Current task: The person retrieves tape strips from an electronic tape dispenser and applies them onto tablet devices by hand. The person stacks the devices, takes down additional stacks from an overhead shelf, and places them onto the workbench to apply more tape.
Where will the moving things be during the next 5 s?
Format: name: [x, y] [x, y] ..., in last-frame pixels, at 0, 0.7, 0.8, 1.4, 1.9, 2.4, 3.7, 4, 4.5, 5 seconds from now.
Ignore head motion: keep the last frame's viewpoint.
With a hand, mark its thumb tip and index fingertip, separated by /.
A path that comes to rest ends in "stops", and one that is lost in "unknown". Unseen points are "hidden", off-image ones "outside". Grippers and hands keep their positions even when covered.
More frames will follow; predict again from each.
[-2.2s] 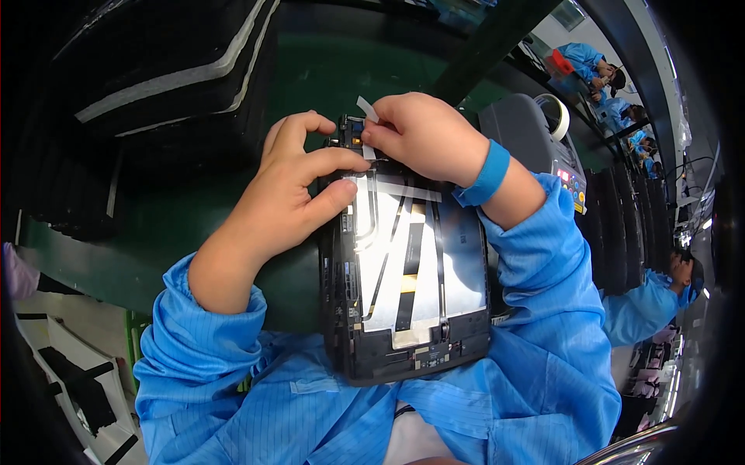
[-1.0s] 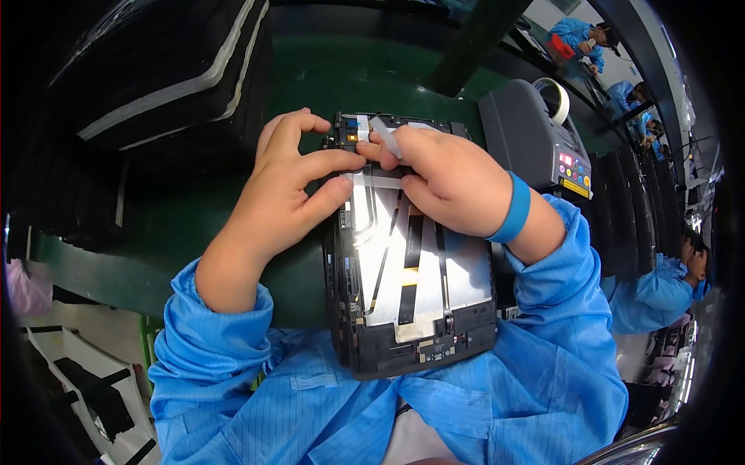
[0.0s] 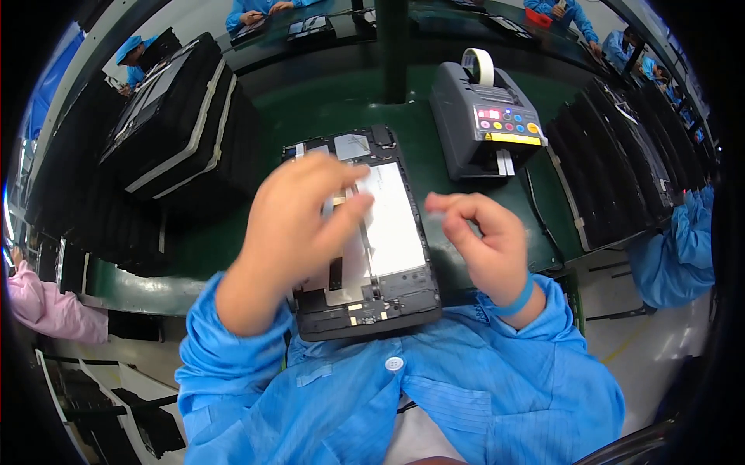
opened black tablet with silver interior: [359, 232] [338, 254] [339, 255] [346, 257] [349, 261] [350, 260] [340, 250] [344, 255] stops
short translucent white tape strip: [435, 215] [411, 166] [392, 139] [361, 152] [356, 178] [359, 177] [363, 169] [366, 175] stops
left hand: [366, 208]/[363, 178] [346, 194]/[349, 177] [345, 194]/[349, 176] [345, 190]/[348, 174] [344, 180]/[345, 175] [343, 185]/[341, 170] [314, 364]/[274, 257] [321, 247]/[318, 202] [356, 204]/[359, 172] [358, 204]/[362, 179]
right hand: [434, 233]/[433, 224] [404, 227]/[406, 182] [398, 190]/[393, 153] [376, 166]/[374, 157] [361, 172]/[373, 171] [362, 162]/[386, 171] [408, 251]/[409, 193] [382, 162]/[378, 157] [383, 166]/[382, 162] [379, 164]/[381, 164]

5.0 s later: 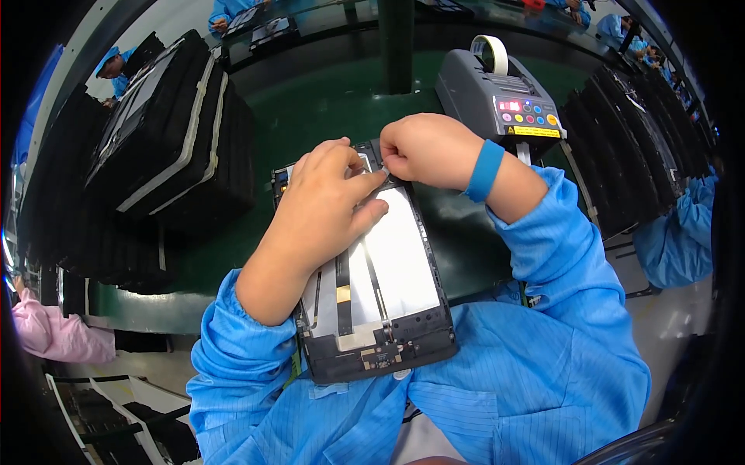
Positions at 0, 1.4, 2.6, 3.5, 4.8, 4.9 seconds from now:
opened black tablet with silver interior: [362, 259] [365, 260] [166, 154] hidden hidden hidden
short translucent white tape strip: hidden hidden hidden hidden [391, 238] [382, 265]
left hand: [375, 206]/[378, 179] [378, 205]/[379, 179] [187, 371]/[94, 207] [133, 217]/[113, 203] [360, 294]/[350, 291] [355, 292]/[346, 285]
right hand: [394, 162]/[396, 160] [393, 162]/[410, 160] [323, 257]/[345, 52] [206, 221]/[208, 137] [381, 278]/[376, 262] [371, 284]/[370, 267]

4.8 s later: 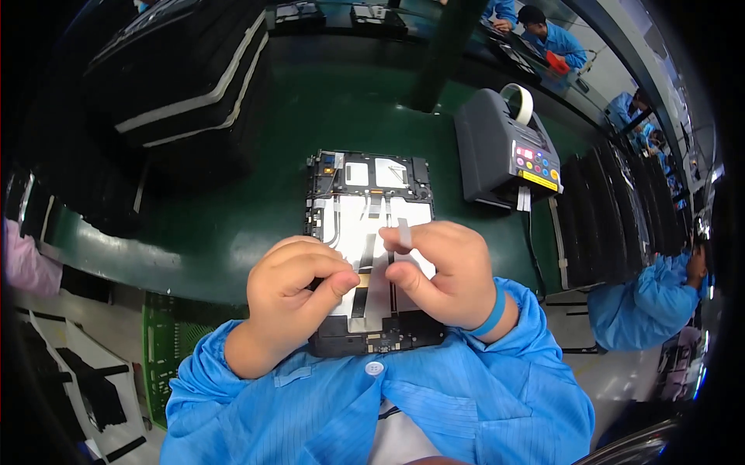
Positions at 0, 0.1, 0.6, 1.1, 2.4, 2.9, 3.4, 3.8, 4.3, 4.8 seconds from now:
long translucent white tape strip: [372, 264] [361, 271] [346, 206] [357, 206] stops
short translucent white tape strip: hidden hidden hidden [316, 157] [334, 195] [348, 177] [343, 169] stops
short translucent white tape strip: [404, 234] [391, 257] [365, 147] [328, 130] [338, 156] [351, 147] [355, 110] [354, 159] [374, 187] [388, 182]
left hand: [360, 281]/[351, 276] [356, 278]/[349, 270] [325, 217]/[316, 186] [323, 220]/[320, 196] [327, 220]/[328, 191] [323, 218]/[330, 188] [323, 216]/[331, 186] [318, 216]/[329, 184] [327, 227]/[334, 187] [398, 293]/[391, 280]
right hand: [385, 270]/[383, 254] [376, 273]/[378, 257] [357, 186]/[366, 178] [338, 171]/[336, 152] [338, 181]/[341, 172] [347, 165]/[363, 167] [355, 155]/[359, 140] [370, 194]/[346, 169] [378, 219]/[374, 207] [413, 276]/[413, 259]

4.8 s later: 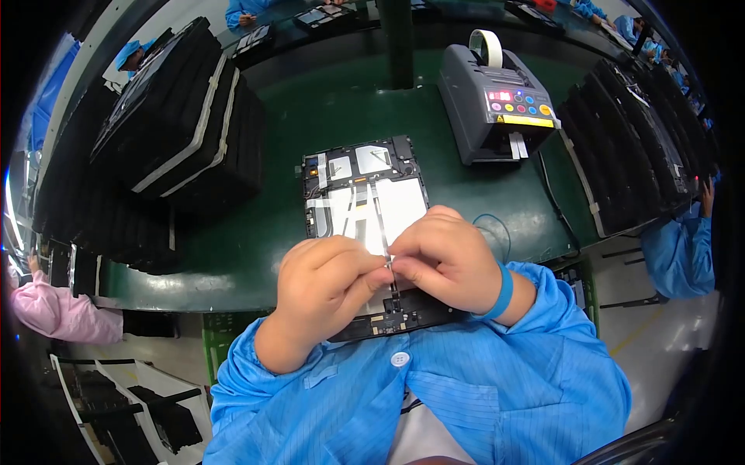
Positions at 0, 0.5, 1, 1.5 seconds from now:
opened black tablet with silver interior: [372, 232] [376, 241] [348, 255] [353, 252]
short translucent white tape strip: [364, 170] [377, 162] [389, 155] [362, 130]
left hand: [387, 274]/[375, 263] [401, 187]/[413, 158] [356, 208]/[356, 183] [359, 209]/[363, 183]
right hand: [399, 255]/[396, 238] [414, 249]/[423, 203] [397, 207]/[400, 167] [366, 176]/[366, 141]

